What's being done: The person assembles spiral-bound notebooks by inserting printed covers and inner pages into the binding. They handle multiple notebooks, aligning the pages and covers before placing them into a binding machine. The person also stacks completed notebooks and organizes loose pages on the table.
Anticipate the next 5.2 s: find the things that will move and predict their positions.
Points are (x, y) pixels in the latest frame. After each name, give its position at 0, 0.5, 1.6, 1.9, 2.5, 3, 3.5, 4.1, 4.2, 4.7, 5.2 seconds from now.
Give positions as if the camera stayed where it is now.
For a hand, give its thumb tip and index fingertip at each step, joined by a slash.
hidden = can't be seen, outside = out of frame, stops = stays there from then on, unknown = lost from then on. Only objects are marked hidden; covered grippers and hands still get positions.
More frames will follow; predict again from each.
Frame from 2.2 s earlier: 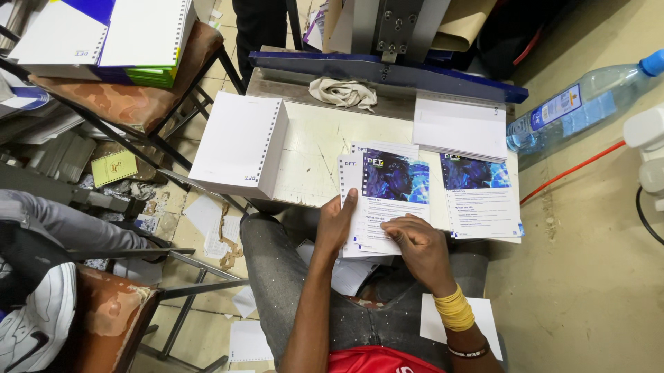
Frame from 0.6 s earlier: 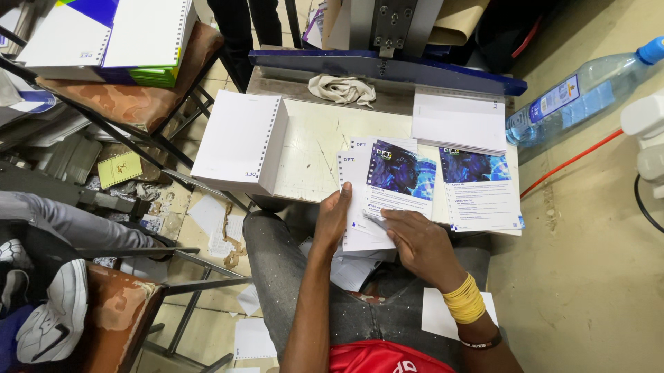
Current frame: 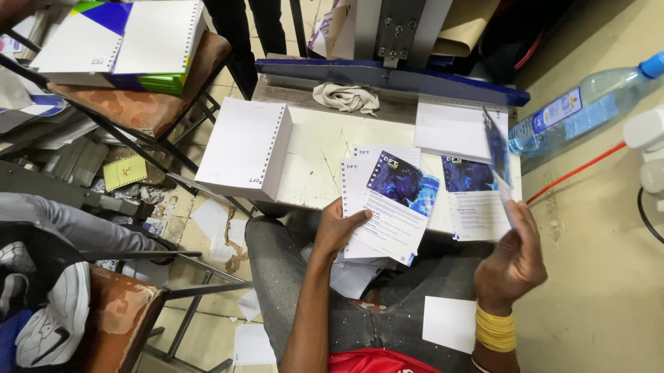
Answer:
blue printed cover sheet: (499, 166) (477, 187) stops
blue printed cover sheet: (395, 206) (392, 209) (398, 204) (467, 188) (402, 234) (404, 230) (451, 222) (413, 230) stops
stack of white punched pages: (356, 198) (351, 201) (354, 204) (375, 211) (372, 182) (371, 181) (373, 206) (363, 207) stops
left hand: (372, 219)/(364, 210) (370, 222)/(364, 212) (361, 206)/(363, 210) (358, 204)/(364, 210) (357, 207)/(363, 210) (358, 209)/(363, 211) (360, 208)/(363, 206) (366, 207)/(364, 210) stops
right hand: (514, 233)/(505, 229) (428, 232)/(426, 225) (439, 246)/(419, 219) (484, 228)/(457, 238) (418, 272)/(402, 288) (420, 269)/(405, 285) (474, 255)/(466, 259) (448, 230)/(444, 218) stops

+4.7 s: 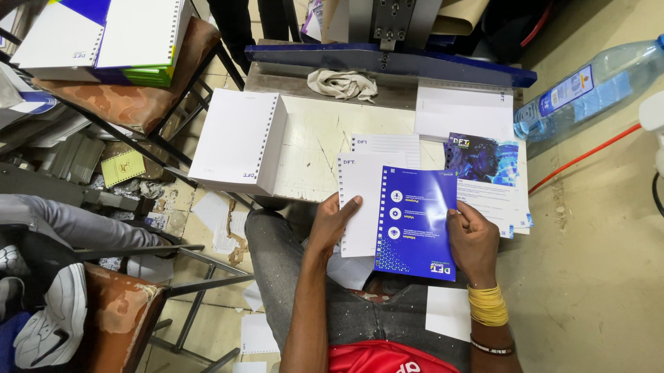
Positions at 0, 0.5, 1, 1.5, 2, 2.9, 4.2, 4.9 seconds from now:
blue printed cover sheet: (416, 223) (416, 221) (416, 221) (416, 221) (417, 222) (411, 213) (397, 202) (402, 184)
stack of white punched pages: (363, 201) (363, 201) (363, 200) (362, 201) (363, 201) (361, 193) (392, 263) hidden
left hand: (366, 201)/(364, 204) (367, 200)/(364, 205) (366, 200)/(364, 205) (366, 199)/(364, 205) (366, 200)/(364, 205) (366, 200)/(365, 206) (374, 204)/(371, 194) (386, 195)/(380, 183)
right hand: (456, 219)/(451, 207) (456, 219)/(452, 207) (456, 218)/(451, 206) (458, 217)/(453, 206) (458, 218)/(453, 207) (459, 231)/(451, 207) (439, 204)/(429, 190) (422, 202)/(428, 212)

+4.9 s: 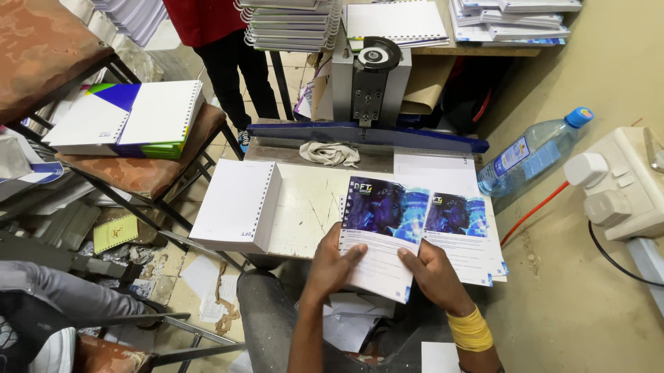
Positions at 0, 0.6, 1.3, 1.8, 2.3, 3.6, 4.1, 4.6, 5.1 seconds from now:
blue printed cover sheet: (382, 237) outside hidden hidden hidden hidden hidden hidden hidden
stack of white punched pages: hidden (372, 247) (372, 247) (372, 247) (372, 247) (353, 224) (354, 223) (356, 225) (350, 221)
loose lined white sheet: (366, 204) (366, 204) (368, 219) (371, 226) (435, 336) (462, 365) stops
left hand: (368, 246)/(363, 237) (358, 252)/(363, 246) (355, 249)/(355, 231) (363, 258)/(356, 226) (336, 258)/(322, 228) (348, 233)/(333, 256) (345, 232)/(335, 255) (351, 235)/(331, 256) (352, 239)/(352, 259)
right hand: (401, 252)/(407, 262) outside (384, 229)/(413, 195) (391, 246)/(413, 217) (425, 273)/(408, 275) (361, 287)/(375, 262) (355, 281)/(359, 260) (393, 296)/(403, 282) (364, 272)/(367, 255)

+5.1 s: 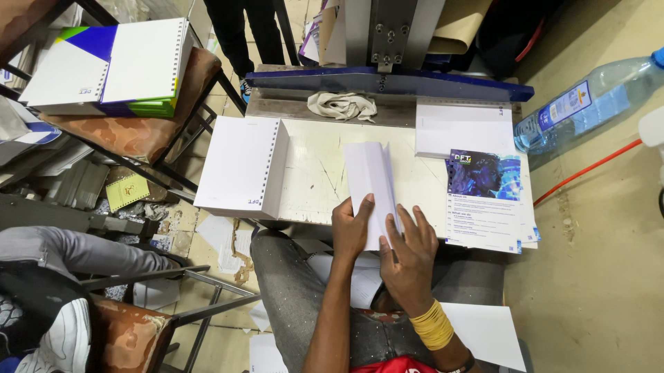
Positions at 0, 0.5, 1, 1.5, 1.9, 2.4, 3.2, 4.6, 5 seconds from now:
stack of white punched pages: (373, 196) (385, 203) (383, 202) (375, 205) (374, 207) (368, 208) (381, 211) (395, 254) (417, 259)
left hand: (370, 204)/(370, 226) (361, 207)/(363, 224) (352, 207)/(357, 218) (359, 205)/(361, 223) (359, 206)/(363, 222) (362, 206)/(363, 224) (354, 206)/(356, 219) (367, 201)/(370, 200) (377, 215)/(374, 197)
right hand: (384, 242)/(388, 223) (414, 241)/(427, 216) (435, 229)/(426, 213) (356, 266)/(354, 237) (411, 234)/(415, 222) (397, 241)/(395, 221) (441, 231)/(433, 213) (417, 210)/(408, 214) (432, 225)/(429, 209)

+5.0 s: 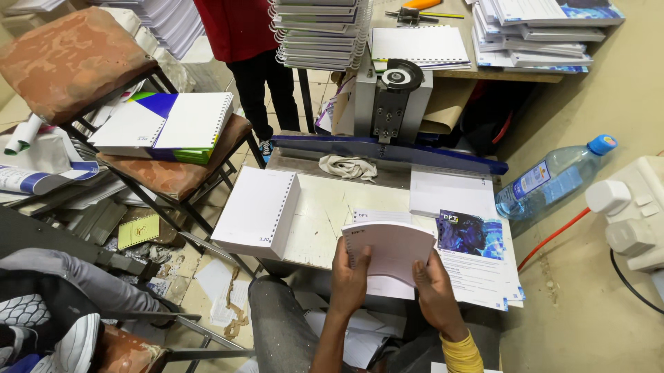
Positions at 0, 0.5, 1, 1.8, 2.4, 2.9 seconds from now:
stack of white punched pages: (388, 252) (382, 274) (359, 290) (358, 293) (363, 296) (387, 279)
left hand: (370, 251)/(368, 238) (341, 247)/(379, 240) (304, 287)/(319, 313) (327, 298)/(327, 293) (341, 294)/(363, 276) (353, 257)/(358, 266)
right hand: (418, 266)/(417, 254) (409, 282)/(395, 273) (401, 297)/(389, 283) (403, 314)/(389, 297) (403, 310)/(388, 298) (431, 295)/(398, 272)

